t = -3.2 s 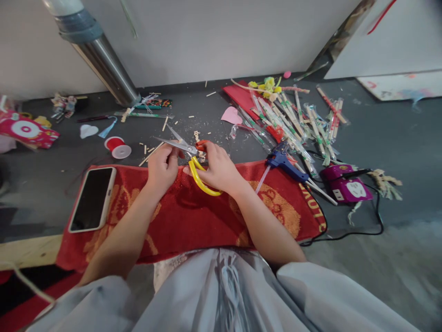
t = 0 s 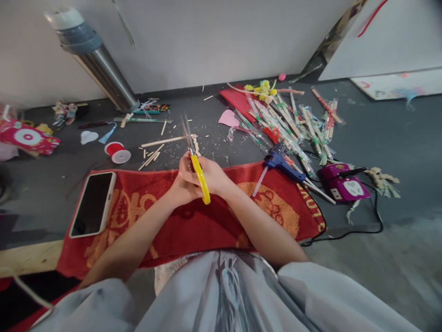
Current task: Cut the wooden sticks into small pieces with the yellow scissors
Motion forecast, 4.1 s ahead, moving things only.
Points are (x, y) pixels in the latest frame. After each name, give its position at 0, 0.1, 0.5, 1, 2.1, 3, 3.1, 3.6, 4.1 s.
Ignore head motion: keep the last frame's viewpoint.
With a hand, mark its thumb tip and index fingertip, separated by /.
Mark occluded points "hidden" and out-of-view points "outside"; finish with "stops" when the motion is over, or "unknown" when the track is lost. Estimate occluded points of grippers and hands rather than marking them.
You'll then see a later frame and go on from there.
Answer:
long wooden stick: (166, 141) (165, 142) (164, 145) (165, 142) (171, 157) (171, 157) (171, 157) (171, 156) (175, 147)
right hand: (177, 174)/(187, 172) (178, 174)/(187, 172) (180, 174)/(190, 174) (183, 170)/(188, 165) (185, 167)/(198, 153) (186, 168)/(197, 152) (186, 168)/(197, 152) (185, 168)/(197, 153) (188, 158)/(201, 158)

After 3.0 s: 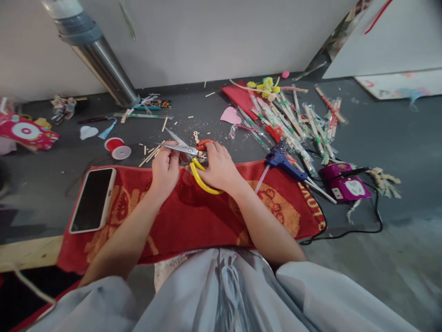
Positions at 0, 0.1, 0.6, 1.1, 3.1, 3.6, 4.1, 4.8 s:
yellow and red handled scissors: (193, 156) (194, 156) (194, 156) (200, 152) (196, 156) (197, 156) (203, 148) (193, 156)
long wooden stick: (172, 153) (172, 153) (172, 152) (176, 143) (168, 143) (169, 142) (177, 130) (175, 151)
left hand: (179, 147)/(181, 151) (179, 147)/(182, 151) (178, 148)/(182, 152) (186, 159)/(180, 155) unknown
right hand: (187, 165)/(198, 149) (187, 165)/(198, 149) (187, 165)/(199, 150) (190, 155)/(203, 155) (186, 162)/(188, 168) (186, 162)/(191, 171) (191, 153)/(197, 159) (186, 163)/(196, 154)

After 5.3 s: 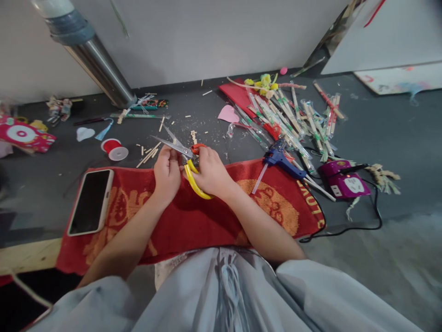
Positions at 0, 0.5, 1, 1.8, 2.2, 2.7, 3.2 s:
yellow and red handled scissors: (190, 158) (191, 158) (194, 156) (197, 154) (204, 146) (198, 150) (194, 155)
long wooden stick: (171, 153) (171, 153) (173, 151) (175, 142) (175, 129) (168, 137) (165, 140)
left hand: (175, 150)/(180, 156) (174, 149)/(178, 148) (177, 150)/(180, 155) (184, 162)/(180, 155) (210, 179)/(192, 151) (213, 182)/(196, 147) unknown
right hand: (180, 166)/(191, 155) (182, 163)/(194, 153) (183, 163)/(198, 152) (186, 157)/(199, 157) (189, 150)/(195, 160) (181, 158)/(191, 164) (176, 170)/(185, 165)

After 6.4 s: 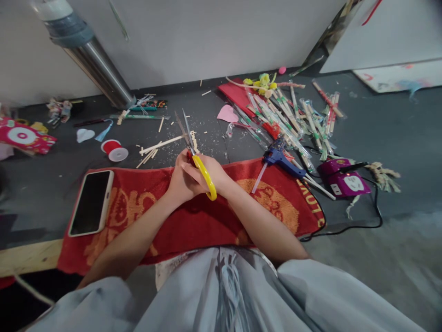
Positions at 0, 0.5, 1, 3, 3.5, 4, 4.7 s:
yellow and red handled scissors: (194, 156) (198, 149) (195, 152) (189, 161) (184, 163) (190, 157) (213, 136)
long wooden stick: (164, 144) (169, 131) (168, 139) (169, 157) hidden hidden hidden
right hand: (177, 166)/(188, 170) (181, 156)/(190, 165) (187, 158)/(197, 156) (183, 166)/(198, 166) (179, 168)/(197, 166) (188, 161)/(203, 160) (211, 139)/(221, 146)

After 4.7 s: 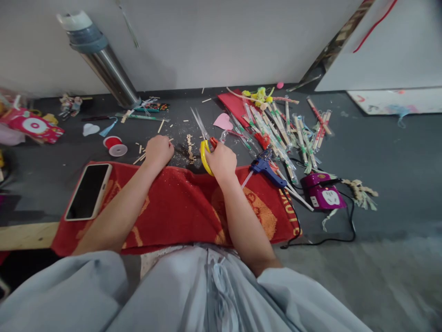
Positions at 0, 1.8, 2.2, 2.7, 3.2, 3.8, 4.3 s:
yellow and red handled scissors: (207, 141) hidden (184, 159) (184, 160) (184, 160) (184, 161) (197, 148)
long wooden stick: hidden (165, 149) (161, 149) (164, 153) (165, 154) (165, 153) (176, 133)
left hand: (171, 145)/(169, 147) (167, 144)/(175, 142) (165, 147)/(168, 153) (169, 152)/(170, 159) (169, 155)/(170, 161) (168, 153)/(171, 160) (182, 163)/(180, 155)

